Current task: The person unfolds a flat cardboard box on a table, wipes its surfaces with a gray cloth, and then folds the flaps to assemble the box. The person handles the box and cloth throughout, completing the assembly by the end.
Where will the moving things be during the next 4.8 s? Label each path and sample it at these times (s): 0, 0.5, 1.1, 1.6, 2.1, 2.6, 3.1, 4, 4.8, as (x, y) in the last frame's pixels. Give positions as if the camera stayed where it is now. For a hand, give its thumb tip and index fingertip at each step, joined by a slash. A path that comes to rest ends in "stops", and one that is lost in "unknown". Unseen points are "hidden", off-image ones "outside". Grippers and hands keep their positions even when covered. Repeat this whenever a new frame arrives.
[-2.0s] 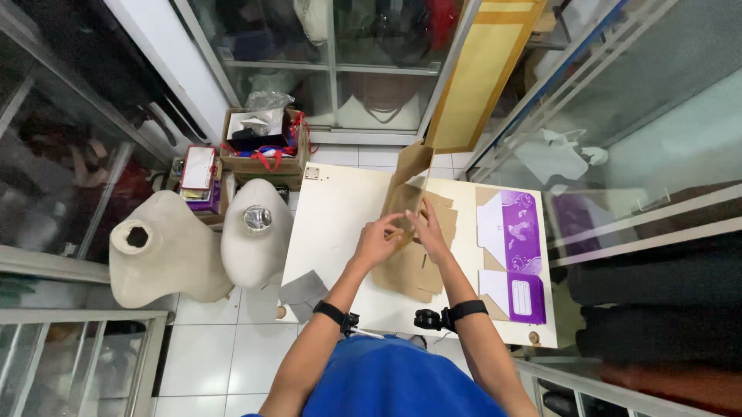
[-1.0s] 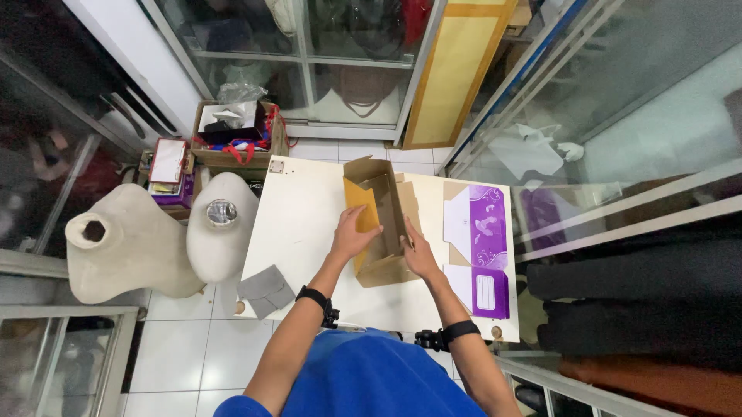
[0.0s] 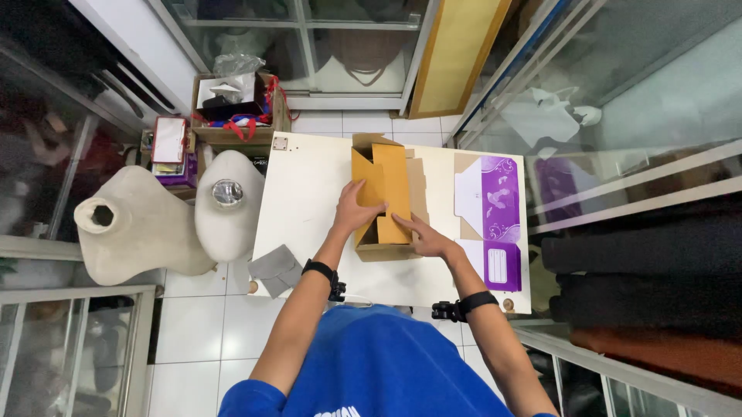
yellow-brown cardboard box: (381, 196) (381, 202) (386, 205) (388, 202) (389, 202) (390, 210) (394, 213) (399, 204) (397, 204)
left hand: (386, 206)/(364, 179) (392, 216)/(362, 184) (392, 216)/(364, 190) (387, 208)/(364, 186) (390, 211)/(364, 186) (394, 226)/(369, 195) (397, 225)/(373, 196) (392, 228)/(380, 220) (386, 235)/(385, 223)
right hand: (404, 247)/(393, 212) (384, 250)/(386, 241) (383, 257)/(385, 251) (393, 240)/(391, 240) (392, 253)/(387, 244) (403, 251)/(386, 230) (407, 254)/(394, 228) (408, 246)/(399, 224) (400, 240)/(395, 220)

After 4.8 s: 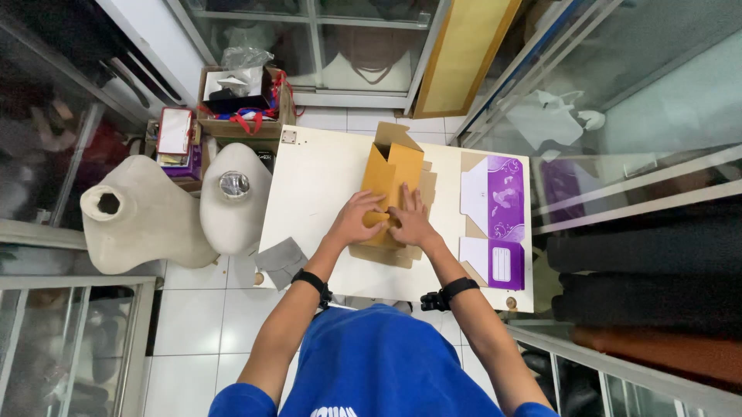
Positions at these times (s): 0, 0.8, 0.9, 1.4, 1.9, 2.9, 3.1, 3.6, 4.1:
yellow-brown cardboard box: (391, 192) (385, 203) (387, 202) (396, 198) (387, 196) (388, 208) (389, 199) (390, 196) (384, 202)
left hand: (381, 225)/(379, 212) (382, 217)/(381, 215) (385, 234)/(376, 232) (362, 263)/(377, 243) (367, 259)/(379, 233) (366, 229)/(373, 164) (368, 220)/(374, 161) (383, 237)/(380, 225) (377, 221)/(372, 218)
right hand: (396, 229)/(390, 209) (383, 237)/(389, 214) (384, 230)/(391, 213) (385, 223)/(394, 208) (387, 226)/(397, 209) (386, 238)/(398, 227) (386, 227)/(392, 213) (395, 229)/(392, 200) (388, 233)/(388, 210)

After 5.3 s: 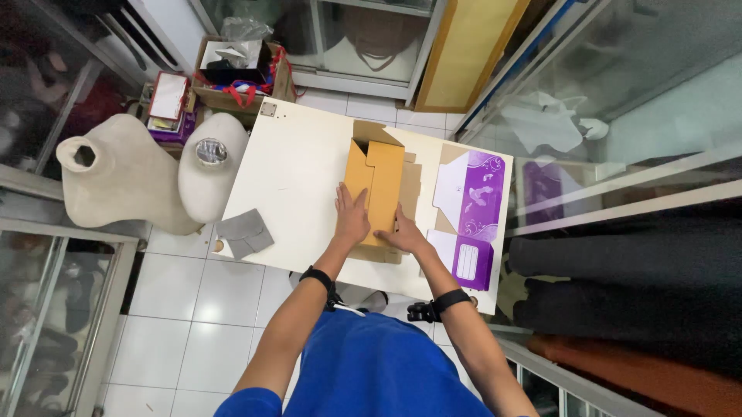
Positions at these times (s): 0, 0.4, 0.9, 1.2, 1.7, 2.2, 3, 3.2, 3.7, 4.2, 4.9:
yellow-brown cardboard box: (374, 192) (376, 220) (380, 219) (380, 220) (378, 223) (381, 226) (369, 215) (367, 213) (367, 214) (401, 196) (405, 187)
left hand: (364, 212)/(362, 189) (350, 208)/(343, 189) (361, 151)/(364, 163) (369, 198)/(361, 187) (363, 202)/(357, 184) (367, 208)/(362, 184) (378, 197)/(325, 186) (378, 190)/(326, 178) (348, 200)/(345, 193) (348, 212)/(323, 193) (372, 207)/(375, 185)
right hand: (375, 234)/(393, 198) (373, 226)/(403, 195) (376, 229)/(396, 192) (377, 227)/(398, 189) (381, 230)/(402, 195) (381, 232)/(405, 197) (382, 220)/(381, 189) (380, 217)/(387, 192) (365, 232)/(377, 200) (407, 239)/(393, 219) (402, 237)/(402, 227)

